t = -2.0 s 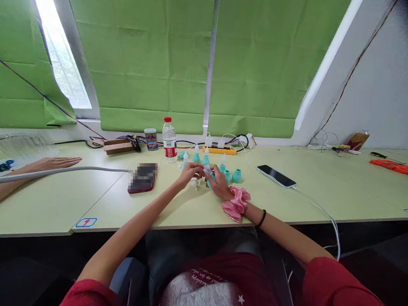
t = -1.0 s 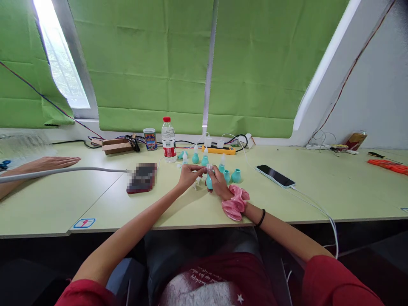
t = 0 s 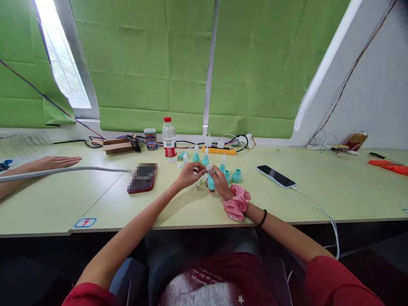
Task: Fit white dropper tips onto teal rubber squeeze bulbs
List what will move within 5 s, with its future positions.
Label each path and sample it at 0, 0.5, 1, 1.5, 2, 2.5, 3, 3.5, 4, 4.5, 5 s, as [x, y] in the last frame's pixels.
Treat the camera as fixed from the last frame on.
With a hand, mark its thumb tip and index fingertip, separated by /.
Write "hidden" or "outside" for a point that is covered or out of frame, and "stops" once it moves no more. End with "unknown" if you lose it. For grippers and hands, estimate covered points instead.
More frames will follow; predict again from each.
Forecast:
teal rubber squeeze bulb: [211, 183] [211, 182] [211, 182] [211, 182] [213, 182] [217, 178] [209, 185] [205, 187] [212, 179] [227, 167] [243, 162]
white dropper tip: [209, 168] [209, 168] [209, 169] [207, 169] [204, 170] [208, 168] [201, 175] [198, 180] hidden hidden hidden
left hand: [208, 170]/[208, 172] [206, 170]/[207, 172] [207, 170]/[207, 172] [207, 172]/[207, 173] [202, 171]/[201, 174] [199, 174]/[199, 175] [199, 166]/[198, 176] [206, 171]/[197, 180] [200, 168]/[194, 175] [210, 185]/[212, 174] [204, 173]/[206, 167]
right hand: [209, 168]/[205, 173] [213, 175]/[212, 182] [212, 176]/[211, 181] [214, 176]/[213, 181] [205, 172]/[201, 172] [208, 168]/[203, 176] [199, 179]/[207, 188] [199, 182]/[196, 182] [209, 181]/[211, 189] [226, 161]/[220, 165] [241, 158]/[240, 159]

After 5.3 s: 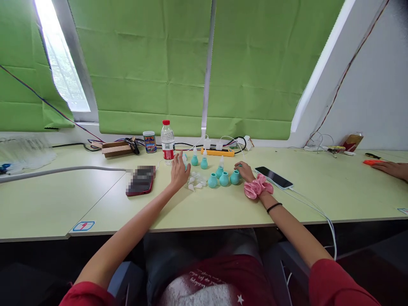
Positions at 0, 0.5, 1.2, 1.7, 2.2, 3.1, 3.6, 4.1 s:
teal rubber squeeze bulb: [185, 167] [183, 165] hidden hidden hidden [193, 174] [197, 178] [189, 178]
white dropper tip: [184, 158] [186, 158] [202, 171] [203, 171] [190, 173] [195, 164] [196, 166] [196, 168]
left hand: [188, 164]/[183, 151] [186, 163]/[185, 159] [202, 176]/[201, 171] [201, 176]/[201, 173] [191, 166]/[188, 166] [197, 165]/[197, 158] stops
right hand: [237, 167]/[234, 167] [242, 160]/[240, 158] [204, 174]/[202, 169] [201, 173]/[201, 169] [189, 176]/[192, 177] [198, 168]/[195, 162] [198, 167]/[197, 164] [197, 168]/[196, 168]

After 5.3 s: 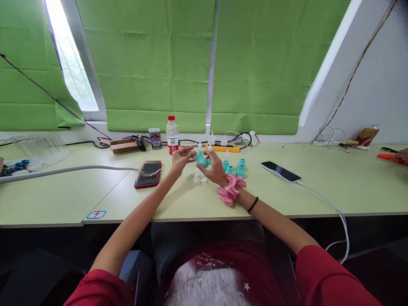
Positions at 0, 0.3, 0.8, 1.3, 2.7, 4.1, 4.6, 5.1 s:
teal rubber squeeze bulb: [201, 160] [202, 168] [200, 172] [236, 143] [232, 162] stops
teal rubber squeeze bulb: [226, 165] [226, 165] [226, 165] [226, 165] [226, 165] hidden [208, 175] [203, 178]
white dropper tip: [199, 150] [195, 162] [187, 161] hidden hidden hidden hidden hidden
white dropper tip: [227, 156] [227, 156] [227, 156] [227, 156] [227, 156] [204, 167] [202, 175] [198, 174]
left hand: [196, 153]/[195, 149] [199, 156]/[197, 163] [190, 146]/[189, 162] [198, 167]/[198, 164] [209, 176]/[207, 173] [202, 158]/[196, 171] [200, 159]/[194, 164] [197, 162]/[198, 163]
right hand: [199, 164]/[202, 153] [196, 168]/[198, 163] [193, 173]/[195, 167] [231, 140]/[235, 136] [234, 155]/[233, 155] [202, 167]/[198, 160] [197, 185]/[202, 178] [201, 180]/[202, 179]

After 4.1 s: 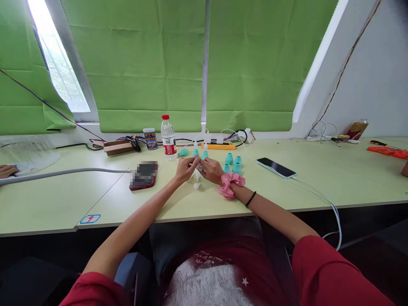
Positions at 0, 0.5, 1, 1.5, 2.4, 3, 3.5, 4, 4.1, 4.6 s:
teal rubber squeeze bulb: hidden [204, 174] [199, 177] [203, 168] [202, 172] [205, 172] [207, 173] [211, 167] [210, 167] [203, 169]
white dropper tip: [200, 167] [198, 174] [194, 173] [203, 158] [204, 159] [205, 158] [205, 159] [207, 154] [206, 154] [196, 164]
left hand: [197, 157]/[192, 170] [195, 158]/[190, 163] [193, 161]/[194, 162] [199, 161]/[200, 160] [200, 158]/[201, 157] [201, 160]/[204, 161] [201, 162]/[203, 164] [192, 152]/[192, 154] [191, 157]/[191, 158] [197, 156]/[195, 165]
right hand: [198, 167]/[193, 159] [194, 184]/[198, 177] [198, 179]/[198, 178] [200, 164]/[199, 160] [199, 161]/[199, 157] [203, 162]/[200, 160] [204, 166]/[201, 162] [213, 164]/[211, 168] [218, 167]/[215, 174] [198, 170]/[199, 168]

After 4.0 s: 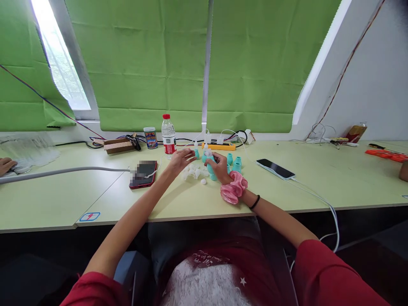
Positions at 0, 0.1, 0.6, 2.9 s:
teal rubber squeeze bulb: [211, 167] [210, 167] [203, 169] hidden
white dropper tip: [208, 154] [207, 154] [197, 164] hidden
left hand: [192, 152]/[192, 154] [191, 156]/[192, 158] [197, 156]/[195, 164] [202, 170]/[204, 166]
right hand: [213, 164]/[211, 168] [218, 167]/[215, 174] [199, 169]/[199, 168] [202, 137]/[208, 142]

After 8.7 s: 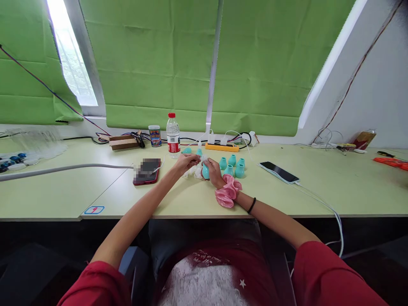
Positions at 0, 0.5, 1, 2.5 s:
teal rubber squeeze bulb: [205, 172] [205, 174] [202, 173] [212, 161]
white dropper tip: [203, 160] [204, 161] [197, 167] hidden
left hand: [199, 158]/[199, 159] [194, 160]/[195, 159] [200, 157]/[198, 166] [203, 170]/[201, 161]
right hand: [201, 161]/[201, 158] [204, 163]/[204, 168] [196, 175]/[199, 178] [216, 148]/[215, 145]

